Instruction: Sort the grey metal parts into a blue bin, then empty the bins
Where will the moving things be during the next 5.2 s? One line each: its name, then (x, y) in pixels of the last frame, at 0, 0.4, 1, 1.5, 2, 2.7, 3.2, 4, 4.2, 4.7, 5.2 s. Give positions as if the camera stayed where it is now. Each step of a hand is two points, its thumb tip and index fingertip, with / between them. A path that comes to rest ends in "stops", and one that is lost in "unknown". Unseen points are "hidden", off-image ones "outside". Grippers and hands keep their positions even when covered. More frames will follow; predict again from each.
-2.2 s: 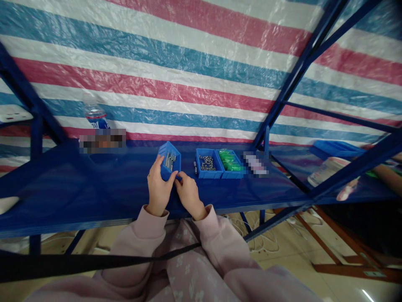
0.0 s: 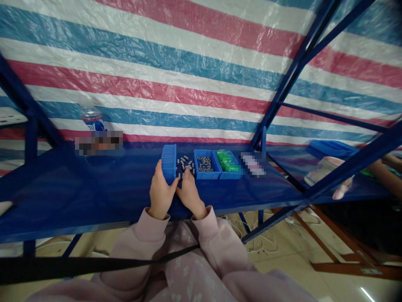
blue plastic bin: (169, 162) (173, 162) (173, 162) (174, 162) (173, 162) (167, 163) (148, 163) stops
left hand: (177, 177)/(160, 159) (179, 177)/(163, 158) (178, 177)/(167, 161) (177, 179)/(170, 161) (174, 180)/(171, 161) (170, 178)/(164, 160) (157, 170)/(139, 164) (152, 170)/(134, 169) (151, 170)/(128, 170) (148, 171)/(122, 166) (164, 175)/(155, 163)
right hand: (176, 185)/(185, 166) (181, 182)/(184, 168) (177, 184)/(184, 166) (178, 183)/(184, 166) (175, 186)/(185, 166) (171, 187)/(185, 168) (168, 188)/(184, 167) (171, 187)/(185, 167) (182, 181)/(191, 162) (202, 175)/(204, 169) (201, 175)/(201, 171)

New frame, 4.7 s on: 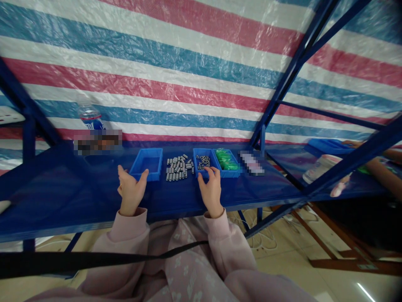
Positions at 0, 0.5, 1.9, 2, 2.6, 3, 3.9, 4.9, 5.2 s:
blue plastic bin: (205, 163) (205, 163) (194, 162) (194, 162) (195, 162) (196, 163) (200, 161) stops
bunch of small grey metal parts: (203, 162) (203, 162) (194, 161) (194, 161) (194, 162) (195, 163) (199, 161) (199, 161) (193, 162)
left hand: (147, 169)/(121, 165) (163, 173)/(154, 162) (167, 180)/(160, 166) (166, 180)/(160, 165) (197, 183)/(198, 167) (195, 182)/(196, 171) (199, 186)/(199, 169) (195, 187)/(197, 171) (195, 188)/(194, 174)
right hand: (201, 174)/(203, 168) (200, 173)/(201, 169) (193, 175)/(190, 169) (193, 175)/(191, 169) (204, 173)/(212, 166) (204, 172)/(202, 174) (205, 171)/(212, 163) (199, 171)/(204, 159) (197, 172)/(201, 160)

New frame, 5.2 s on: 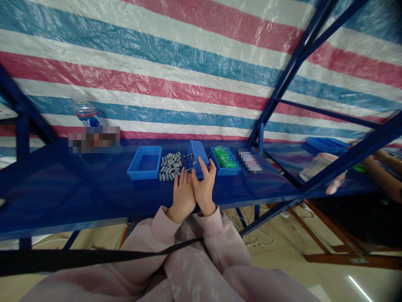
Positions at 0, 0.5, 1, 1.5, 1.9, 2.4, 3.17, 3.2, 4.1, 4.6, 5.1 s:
blue plastic bin: (199, 159) (199, 158) (196, 158) (193, 158) (194, 158) (197, 156) (203, 151) (202, 151) (155, 147) (144, 154) (143, 154)
left hand: (193, 186)/(192, 172) (192, 187)/(190, 174) (191, 186)/(188, 173) (191, 185)/(189, 174) (191, 185)/(189, 173) (192, 185)/(190, 172) (197, 182)/(195, 165) (196, 182)/(195, 165) (160, 163)/(147, 162) (149, 166)/(132, 159) (157, 169)/(133, 160)
right hand: (196, 170)/(200, 158) (192, 174)/(206, 162) (192, 174)/(203, 162) (194, 175)/(201, 160) (195, 175)/(202, 160) (197, 174)/(204, 159) (197, 170)/(210, 161) (196, 170)/(209, 161) (192, 173)/(203, 159) (193, 173)/(196, 163) (193, 174)/(196, 164)

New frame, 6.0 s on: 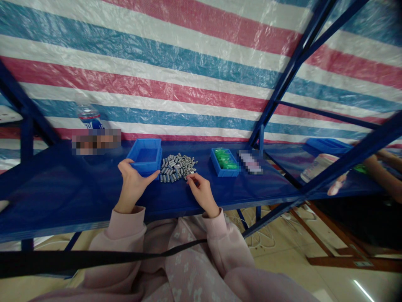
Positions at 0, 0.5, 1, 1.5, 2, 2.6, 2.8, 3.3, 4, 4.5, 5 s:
blue plastic bin: (225, 163) (225, 163) (225, 163) (225, 163) (225, 162) (213, 162) (208, 161) (208, 161) (216, 162) (230, 161) (217, 161)
bunch of green plastic packets: (224, 159) (224, 159) (224, 159) (224, 159) (224, 158) (212, 158) (207, 158) (207, 158) (214, 159) (221, 162) (207, 158)
left hand: (158, 172)/(135, 162) (162, 171)/(130, 154) (186, 178)/(173, 163) (204, 188)/(203, 172) (207, 194)/(209, 182) (206, 193)/(206, 179) (206, 193)/(205, 178) (206, 193)/(205, 176) (207, 195)/(212, 175) (208, 195)/(213, 181) (209, 195)/(211, 185)
right hand: (189, 178)/(185, 179) (189, 180)/(181, 178) (188, 182)/(181, 178) (201, 176)/(198, 173) (222, 167)/(243, 164) (209, 167)/(228, 162) (203, 168)/(223, 162) (203, 167)/(221, 166) (218, 169)/(229, 163) (224, 173)/(242, 163) (216, 176)/(221, 161)

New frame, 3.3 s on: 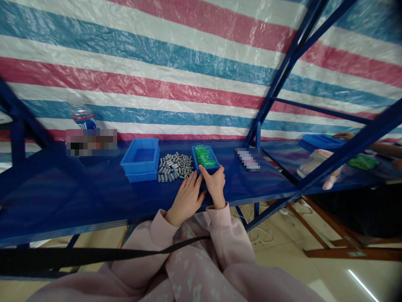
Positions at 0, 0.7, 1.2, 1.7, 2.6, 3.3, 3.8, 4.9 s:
blue plastic bin: (205, 159) (213, 160) (226, 159) (214, 159) (212, 158) (218, 156) (219, 156) (228, 159)
bunch of green plastic packets: (204, 156) (211, 157) (218, 160) (204, 157) (199, 159) (205, 167) stops
left hand: (204, 191)/(203, 175) (205, 193)/(210, 174) (206, 193)/(210, 180) (207, 194)/(209, 183) (207, 194)/(209, 183) (206, 193)/(209, 185) (205, 193)/(206, 181) (218, 203)/(217, 184)
right hand: (201, 166)/(219, 164) (216, 168)/(226, 161) (221, 171)/(239, 160) (214, 174)/(218, 159) (214, 175)/(215, 159) (216, 172)/(224, 158) (216, 171)/(227, 158) (230, 169)/(242, 166)

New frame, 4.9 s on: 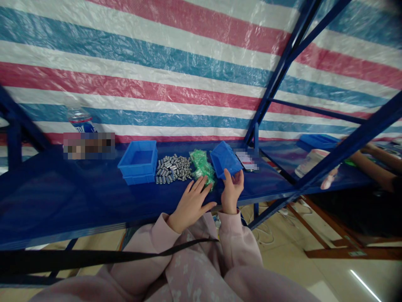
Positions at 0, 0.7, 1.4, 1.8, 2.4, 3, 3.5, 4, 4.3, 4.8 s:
blue plastic bin: (225, 160) (234, 161) (226, 158) (228, 156) (177, 149) (135, 145) stops
left hand: (216, 204)/(214, 185) (211, 199)/(214, 195) (213, 189)/(217, 178) (215, 190)/(214, 170) (183, 171)/(164, 152) (153, 164)/(117, 146) (153, 163)/(114, 143) (155, 161)/(115, 144) (153, 162)/(115, 146) (159, 163)/(112, 149)
right hand: (227, 170)/(239, 166) (237, 166)/(244, 170) (232, 159)/(232, 165) (234, 164)/(239, 168) (185, 175)/(190, 160) (159, 192)/(163, 165) (163, 190)/(161, 179) (168, 188)/(165, 180) (177, 182)/(175, 178) (180, 179)/(177, 180)

